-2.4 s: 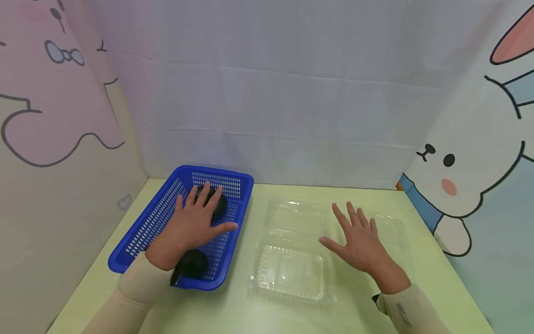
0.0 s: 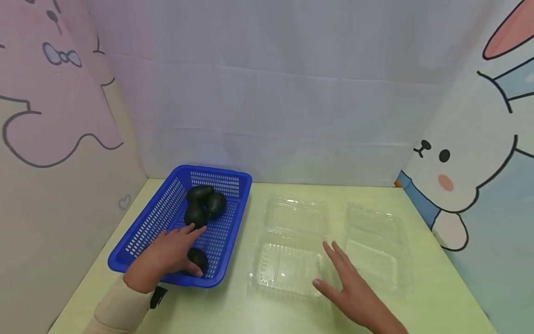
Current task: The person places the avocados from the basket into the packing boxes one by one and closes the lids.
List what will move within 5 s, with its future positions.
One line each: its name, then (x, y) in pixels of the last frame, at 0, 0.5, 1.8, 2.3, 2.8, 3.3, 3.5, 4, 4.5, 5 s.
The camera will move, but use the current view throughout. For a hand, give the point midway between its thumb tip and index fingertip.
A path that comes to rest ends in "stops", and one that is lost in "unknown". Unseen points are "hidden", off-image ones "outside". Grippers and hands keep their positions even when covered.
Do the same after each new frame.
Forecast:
dark green avocado: (194, 262) (194, 262) (193, 260) (195, 254) (203, 238) (221, 231) (229, 231) (249, 234) (269, 238) (284, 249)
left hand: (202, 251) (199, 257) (198, 262) (200, 258) (208, 239) (226, 231) (234, 230) (252, 233) (273, 238) (287, 251)

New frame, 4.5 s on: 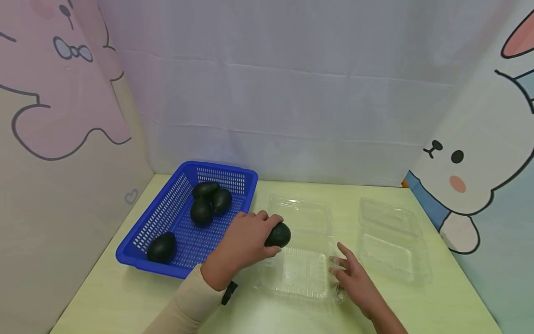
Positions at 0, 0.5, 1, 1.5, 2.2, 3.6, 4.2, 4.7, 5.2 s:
dark green avocado: (275, 236) (290, 247) (289, 253) (284, 254) (282, 254) stops
left hand: (279, 236) (293, 249) (291, 254) (287, 256) (286, 256) (254, 202) (236, 185) (230, 189) (230, 195)

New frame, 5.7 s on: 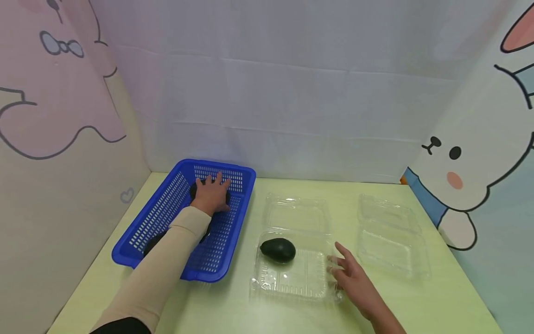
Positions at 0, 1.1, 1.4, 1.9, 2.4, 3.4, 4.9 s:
dark green avocado: (222, 198) (221, 199) (220, 199) (222, 194) (227, 184) (263, 195) (309, 239)
left hand: (228, 194) (224, 198) (225, 198) (226, 193) (232, 184) (266, 197) (312, 243)

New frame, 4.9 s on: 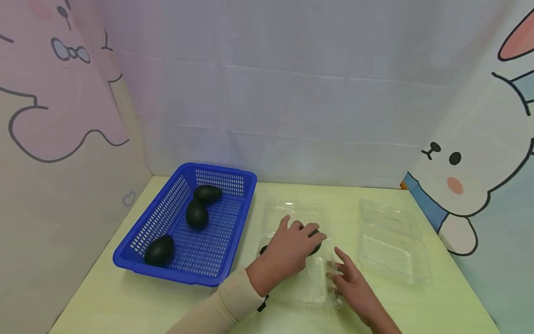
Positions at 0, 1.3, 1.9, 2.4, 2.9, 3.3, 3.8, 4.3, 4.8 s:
dark green avocado: (310, 242) (309, 263) stops
left hand: (312, 246) (314, 267) (315, 266) (318, 264) (318, 263) (317, 263) (315, 258) (303, 248) (286, 235)

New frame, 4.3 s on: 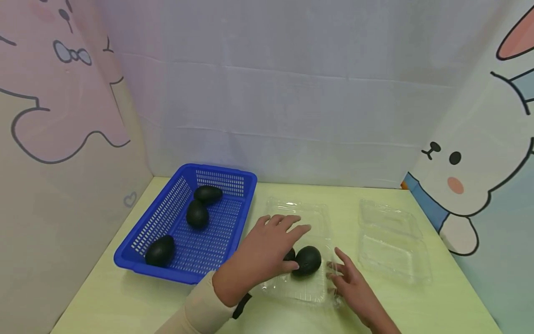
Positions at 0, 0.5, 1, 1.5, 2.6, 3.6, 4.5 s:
left hand: (303, 248) (286, 235) (268, 225) (254, 220) (237, 214) (224, 210) (217, 209)

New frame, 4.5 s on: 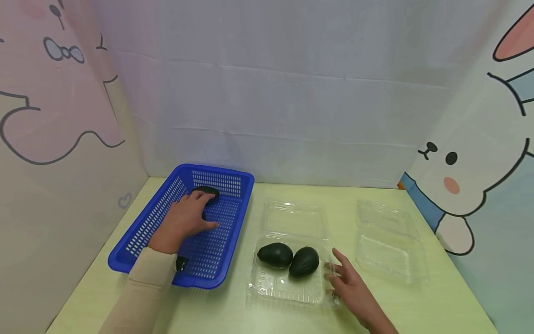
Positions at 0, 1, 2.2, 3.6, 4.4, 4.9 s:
dark green avocado: (194, 217) (194, 217) (198, 218) (199, 222) (217, 212) (230, 219)
left hand: (214, 210) (207, 214) (203, 222) (203, 225) (223, 214) (235, 221)

